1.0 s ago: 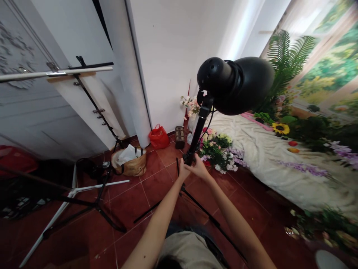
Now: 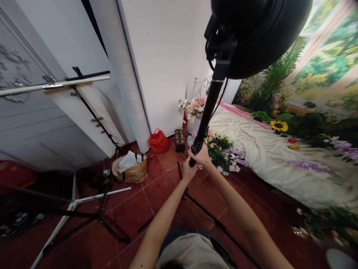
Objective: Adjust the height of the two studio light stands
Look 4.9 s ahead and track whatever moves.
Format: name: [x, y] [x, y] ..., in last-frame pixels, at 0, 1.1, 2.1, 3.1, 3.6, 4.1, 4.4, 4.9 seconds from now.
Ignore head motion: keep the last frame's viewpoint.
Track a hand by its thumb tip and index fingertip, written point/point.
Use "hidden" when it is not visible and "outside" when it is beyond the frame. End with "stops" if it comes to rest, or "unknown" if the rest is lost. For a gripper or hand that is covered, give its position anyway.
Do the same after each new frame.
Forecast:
right hand: [189, 151]/[193, 147] [202, 163]/[197, 164] [201, 158]/[197, 159] [196, 163]/[195, 161] [203, 155]/[199, 154] [203, 153]/[193, 155] [201, 154]/[194, 158] [204, 158]/[198, 158]

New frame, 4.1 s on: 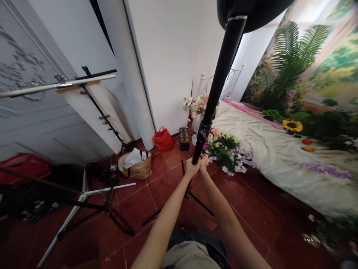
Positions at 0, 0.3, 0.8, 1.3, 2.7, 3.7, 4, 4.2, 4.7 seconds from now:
right hand: [206, 153]/[196, 154] [204, 153]/[197, 157] [208, 157]/[201, 157] [201, 156]/[199, 160] [287, 253]/[285, 254] unknown

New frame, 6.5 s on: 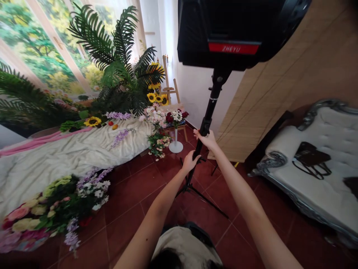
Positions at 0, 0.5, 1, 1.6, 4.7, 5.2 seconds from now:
light stand with black ZHEYU studio light: [205, 126] [207, 118] [207, 119] [207, 119] hidden hidden
left hand: [200, 156]/[198, 151] [199, 156]/[198, 151] [199, 155]/[199, 151] [200, 155]/[199, 151] outside unknown
right hand: [194, 130]/[196, 134] [196, 123]/[198, 125] [207, 167]/[204, 163] [205, 160]/[205, 161] [150, 221]/[154, 219] outside

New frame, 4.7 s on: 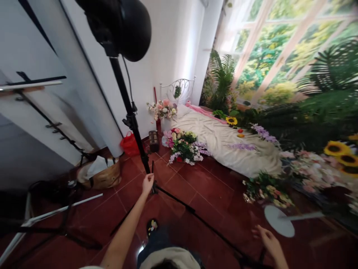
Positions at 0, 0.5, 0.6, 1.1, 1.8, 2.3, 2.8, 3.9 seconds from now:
light stand with black dome lamp: [133, 121] [138, 123] [140, 123] [145, 125] [145, 125] [145, 125] [145, 126] [140, 112]
left hand: [155, 175]/[154, 174] [145, 146]/[144, 151] [145, 147]/[144, 152] [144, 148]/[144, 153] [145, 148]/[145, 152] [145, 148]/[145, 152] [144, 148]/[145, 152] [146, 153]/[143, 150]
right hand: [248, 217]/[246, 220] [166, 171]/[168, 173] [159, 165]/[159, 164] [148, 153]/[147, 152] [147, 152]/[146, 150] [147, 153]/[146, 150] [149, 155]/[147, 153] [116, 115]/[130, 105]

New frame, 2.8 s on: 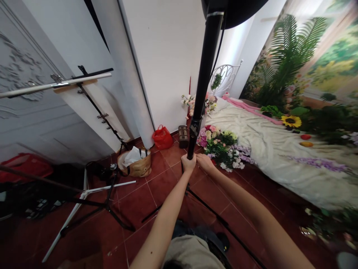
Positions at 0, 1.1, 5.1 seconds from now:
light stand with black dome lamp: [195, 125] [200, 109] [195, 139]
left hand: [194, 154]/[194, 159] [197, 161]/[192, 156] [195, 163]/[193, 159]
right hand: [196, 162]/[193, 159] [183, 115]/[202, 99] [193, 155]/[198, 162]

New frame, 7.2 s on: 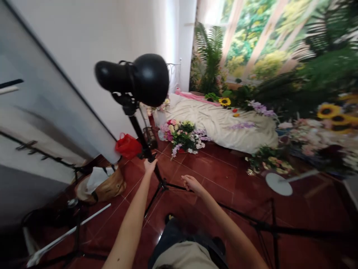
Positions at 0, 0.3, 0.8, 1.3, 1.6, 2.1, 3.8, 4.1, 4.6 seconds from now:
left hand: [161, 158]/[159, 154] [166, 169]/[161, 167] [277, 215]/[274, 213] outside outside outside outside outside outside
right hand: [180, 175]/[182, 180] [246, 198]/[239, 200] outside outside outside outside outside outside outside

